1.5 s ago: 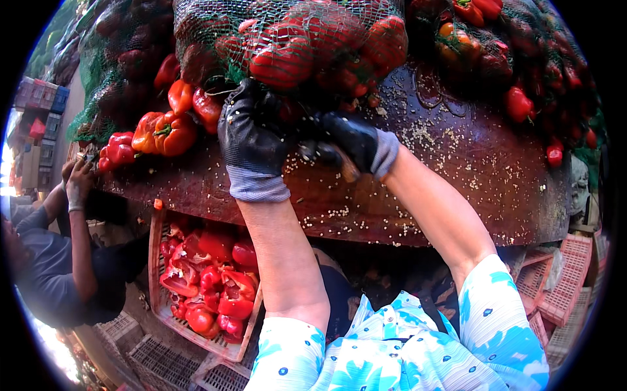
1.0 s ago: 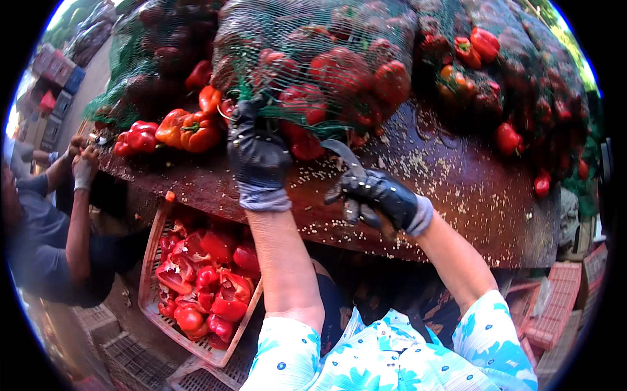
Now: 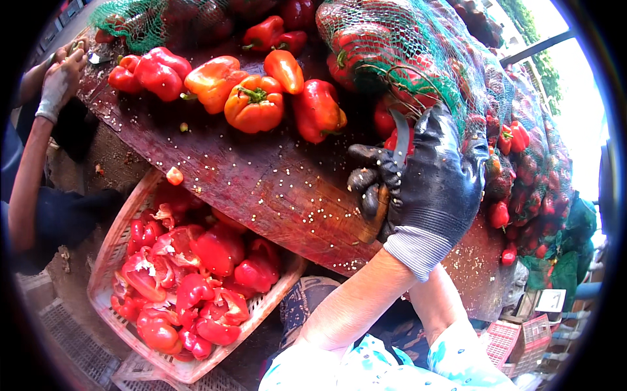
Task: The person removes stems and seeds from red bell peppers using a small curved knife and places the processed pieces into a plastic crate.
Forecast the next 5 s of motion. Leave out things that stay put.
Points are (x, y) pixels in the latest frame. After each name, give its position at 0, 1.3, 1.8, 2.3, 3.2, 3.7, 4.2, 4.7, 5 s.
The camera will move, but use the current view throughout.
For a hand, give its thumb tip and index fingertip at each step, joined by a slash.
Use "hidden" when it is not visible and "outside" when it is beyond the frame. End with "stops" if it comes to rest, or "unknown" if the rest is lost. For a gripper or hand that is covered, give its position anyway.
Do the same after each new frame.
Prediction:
small curved knife with wooden handle: (390, 176) (383, 151) (362, 136) (400, 162) (462, 215) (431, 198) (515, 214) (542, 209) (543, 213)
green mesh sack of red peppers: (402, 59) (397, 62) (389, 65) (401, 83) (415, 81) (395, 87) (422, 83) (426, 86) (424, 88)
pale tie string: (409, 80) (406, 86) (353, 101) (362, 112) (380, 140) (368, 135) hidden hidden hidden
left hand: (422, 141)/(409, 117) (415, 148)/(406, 124) (427, 148)/(417, 122) (431, 140)/(426, 121) (411, 154)/(424, 133) (397, 159)/(397, 145) (413, 167)/(405, 137) (391, 122)/(369, 94) (350, 125)/(333, 112)
right hand: (386, 208)/(370, 208) (384, 190)/(370, 191) (377, 175)/(362, 176) (361, 147)/(346, 150) (448, 212)/(444, 188) (422, 204)/(425, 197) (508, 214)/(500, 209) (537, 210)/(525, 203) (542, 213)/(531, 201)

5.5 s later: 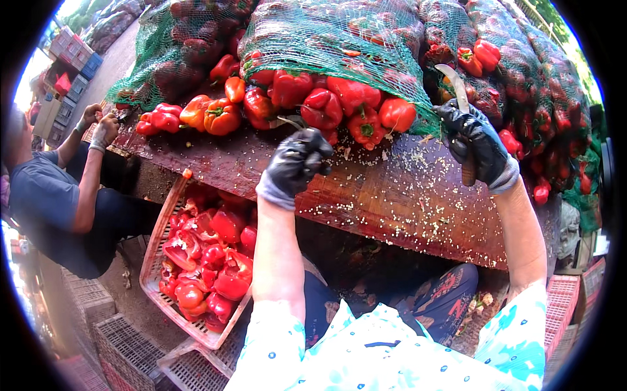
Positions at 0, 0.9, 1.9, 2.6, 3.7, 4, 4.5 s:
small curved knife with wooden handle: (463, 117) (377, 166) (308, 136) (407, 232) (492, 288) (491, 293) (517, 297)
pale tie string: (291, 122) (256, 148) (283, 165) (351, 258) (467, 307) (483, 312) (508, 297)
left hand: (308, 148)/(310, 148) (268, 209)/(272, 205) (293, 232)/(298, 230) (330, 300)/(329, 298) (494, 304)/(477, 310) (505, 300)/(488, 304) (511, 298)/(498, 305)
right hand: (451, 116)/(439, 111) (361, 164)/(352, 166) (303, 142)/(305, 138) (390, 248)/(364, 229) (487, 304)/(483, 290) (482, 310)/(477, 305) (513, 305)/(515, 282)

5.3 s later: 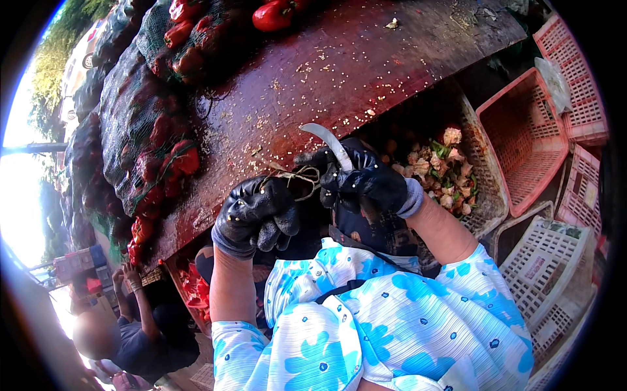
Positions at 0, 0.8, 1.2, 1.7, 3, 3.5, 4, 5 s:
small curved knife with wooden handle: (346, 164) (351, 165) (392, 135) (456, 107) (220, 160) (220, 207) (231, 166) (247, 200)
pale tie string: (299, 177) (317, 190) (344, 162) hidden hidden hidden hidden hidden
small red bell pepper: hidden hidden hidden hidden (213, 209) (213, 209) (226, 177) (241, 184)
round red bell pepper with green stem: hidden hidden hidden hidden hidden (172, 214) (179, 182) (179, 182)
left hand: (282, 212)/(280, 212) (279, 194)/(283, 200) (247, 165)/(241, 138) (266, 192)/(262, 171) (172, 145)/(170, 155) (190, 205)/(171, 210) (223, 180)/(211, 173) (232, 185)/(228, 179)
right hand: (335, 188)/(313, 164) (345, 194)/(332, 191) (394, 156)/(377, 157) (457, 75)/(449, 66) (204, 152)/(205, 153) (225, 216)/(213, 200) (227, 174)/(223, 167) (239, 203)/(242, 209)

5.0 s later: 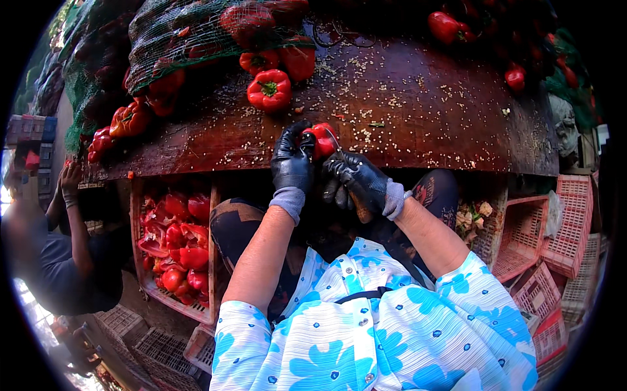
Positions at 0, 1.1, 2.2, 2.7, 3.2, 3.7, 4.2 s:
small curved knife with wooden handle: (345, 168) (333, 124) (318, 120) (325, 109) (363, 112) (494, 178) (494, 190)
small red bell pepper: (319, 141) (326, 150) (310, 133) (315, 136) (303, 135) (143, 211) hidden
cut red pepper piece: hidden hidden hidden hidden (339, 142) (339, 142) (256, 146)
pepper stem and seed core: hidden hidden (321, 130) (327, 122) (344, 102) (489, 161) hidden
left hand: (311, 135)/(306, 125) (327, 165)/(318, 135) (322, 140)/(319, 123) (330, 147)/(317, 119) (316, 137)/(307, 116) (154, 206)/(134, 196) (279, 165)/(272, 137)
right hand: (336, 167)/(324, 173) (330, 146)/(323, 134) (326, 144)/(316, 113) (327, 127)/(324, 112) (352, 106)/(349, 102) (491, 161)/(497, 146) (491, 175)/(496, 159)

